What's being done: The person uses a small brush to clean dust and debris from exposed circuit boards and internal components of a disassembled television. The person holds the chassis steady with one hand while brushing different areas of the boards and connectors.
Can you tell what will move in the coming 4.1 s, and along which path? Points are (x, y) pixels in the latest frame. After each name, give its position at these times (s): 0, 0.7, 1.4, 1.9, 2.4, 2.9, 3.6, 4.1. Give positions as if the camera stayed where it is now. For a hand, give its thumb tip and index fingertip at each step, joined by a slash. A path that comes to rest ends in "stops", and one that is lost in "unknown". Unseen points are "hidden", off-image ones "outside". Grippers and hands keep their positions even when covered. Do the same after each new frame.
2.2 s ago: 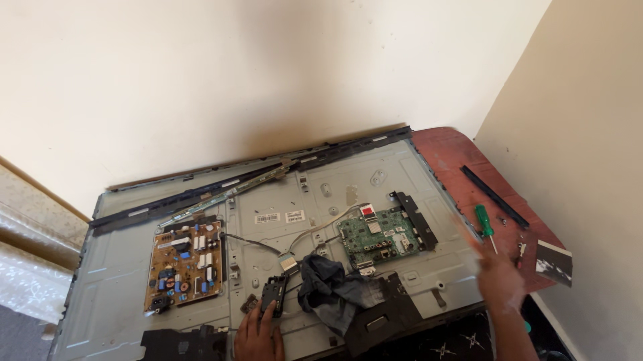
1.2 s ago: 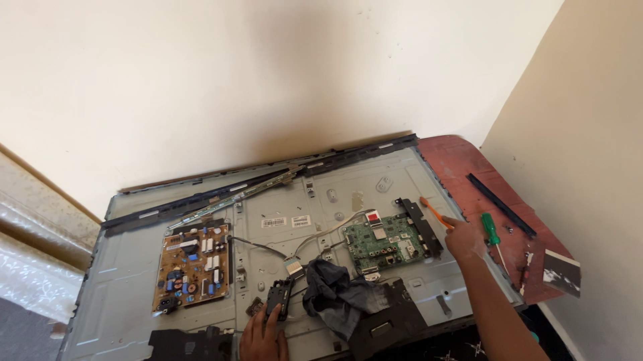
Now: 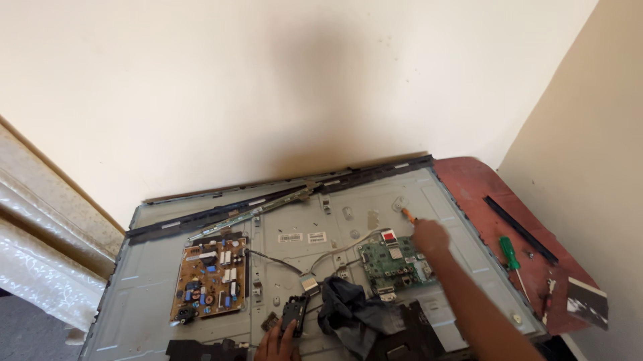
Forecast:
orange toothbrush: (413, 221) (355, 249) (360, 237) (396, 266) (391, 277) (392, 284) (415, 289) (419, 285)
right hand: (415, 228)/(411, 224) (366, 260)/(359, 252) (382, 253)/(365, 239) (415, 281)/(404, 268) (406, 293)/(399, 281) (412, 303)/(403, 288) (442, 300)/(427, 288) (447, 295)/(433, 283)

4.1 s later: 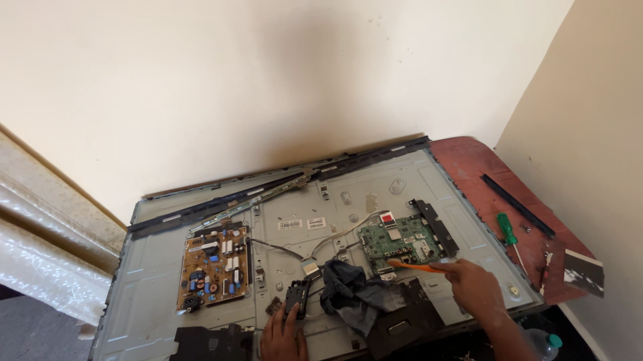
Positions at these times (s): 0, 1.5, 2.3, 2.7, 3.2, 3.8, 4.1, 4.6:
orange toothbrush: (418, 267) (415, 272) (402, 271) (407, 275) (406, 272) (416, 263) (416, 259) (438, 255)
right hand: (446, 275)/(431, 264) (436, 281)/(423, 269) (435, 285)/(423, 271) (432, 289)/(421, 275) (441, 285)/(427, 272) (445, 267)/(430, 258) (444, 256)/(429, 252) (467, 260)/(456, 252)

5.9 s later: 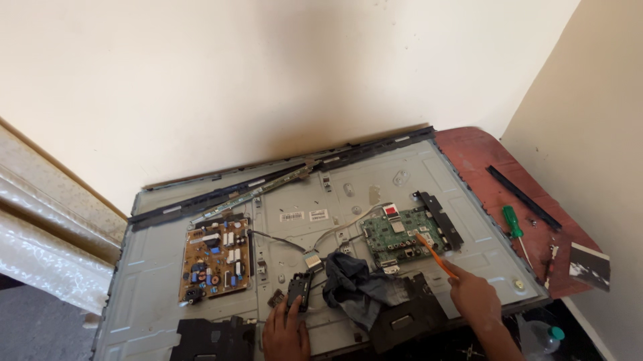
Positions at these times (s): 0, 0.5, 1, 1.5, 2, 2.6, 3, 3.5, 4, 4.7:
orange toothbrush: (437, 260) (437, 259) (431, 258) (435, 256) (453, 261) (454, 257) (452, 260) (438, 239) (452, 257) (461, 259)
right hand: (452, 283)/(446, 263) (455, 286)/(447, 264) (447, 281)/(440, 260) (452, 282)/(445, 260) (470, 286)/(464, 266) (469, 280)/(462, 261) (470, 287)/(463, 265) (453, 257)/(447, 242) (469, 283)/(463, 262) (476, 290)/(471, 266)

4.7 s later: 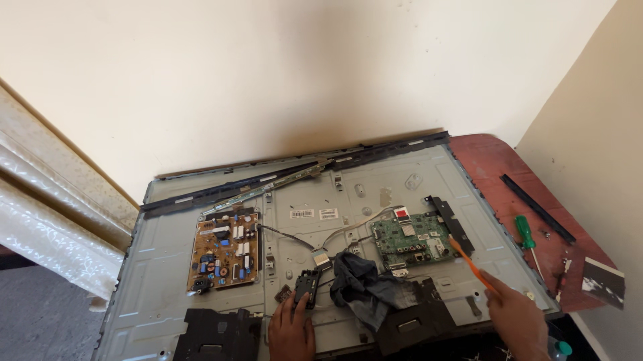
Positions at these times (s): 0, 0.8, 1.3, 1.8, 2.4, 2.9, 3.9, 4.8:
orange toothbrush: (471, 265) (455, 263) (424, 250) (428, 249) (423, 242) (424, 248) (303, 290) (261, 278)
left hand: (306, 321)/(305, 294) (307, 320)/(304, 296) (307, 321)/(305, 294) (305, 324)/(305, 295) (305, 320)/(304, 294) (304, 319)/(304, 295) (325, 312)/(328, 301) (252, 303)/(251, 292)
right hand: (486, 296)/(481, 271) (469, 290)/(464, 265) (443, 272)/(436, 255) (444, 268)/(436, 251) (440, 261)/(431, 246) (439, 266)/(430, 249) (332, 323)/(326, 294) (379, 298)/(365, 276)

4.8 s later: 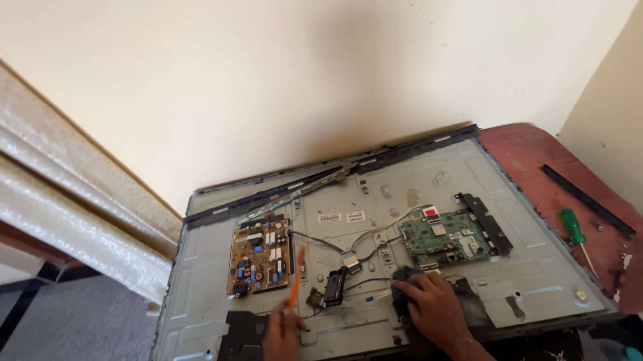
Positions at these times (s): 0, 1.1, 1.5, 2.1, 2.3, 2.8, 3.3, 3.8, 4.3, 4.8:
orange toothbrush: (295, 287) (261, 272) (266, 274) (271, 268) (269, 264) (271, 266) (275, 265) (274, 272) (276, 264) (265, 270)
dark grey cloth: (410, 291) (402, 281) (396, 285) (395, 285) (393, 283) (400, 284) stops
left hand: (288, 311)/(287, 300) (260, 289)/(255, 281) (264, 288)/(260, 280) (266, 291)/(264, 280) (264, 283)/(265, 278) (271, 283)/(270, 277) (272, 278)/(274, 280) (271, 280)/(273, 283) (270, 285)/(269, 270) (264, 285)/(263, 286)
right hand: (412, 303)/(396, 281) (356, 297)/(348, 271) (349, 290)/(343, 272) (348, 289)/(342, 272) (347, 289)/(341, 272) (349, 286)/(351, 252) (348, 287)/(348, 255) (351, 285)/(350, 256) (350, 281)/(349, 252) (346, 288)/(344, 263)

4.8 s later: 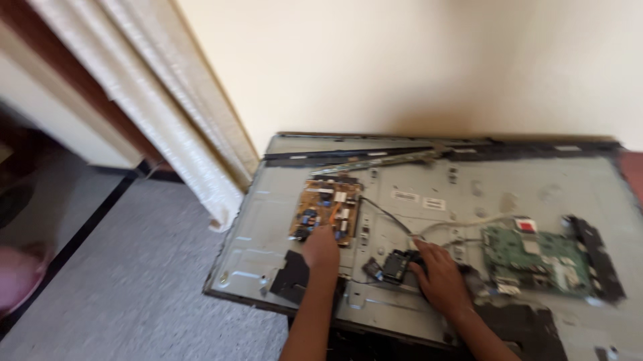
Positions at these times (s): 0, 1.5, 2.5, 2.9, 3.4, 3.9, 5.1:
orange toothbrush: (331, 219) (330, 222) (430, 216) (451, 237) (367, 216) (363, 229) (332, 217)
left hand: (326, 232)/(325, 232) (329, 235)/(326, 233) (409, 235)/(421, 222) (428, 249)/(433, 235) (354, 237)/(363, 217) (355, 237)/(358, 228) (334, 229)/(329, 230)

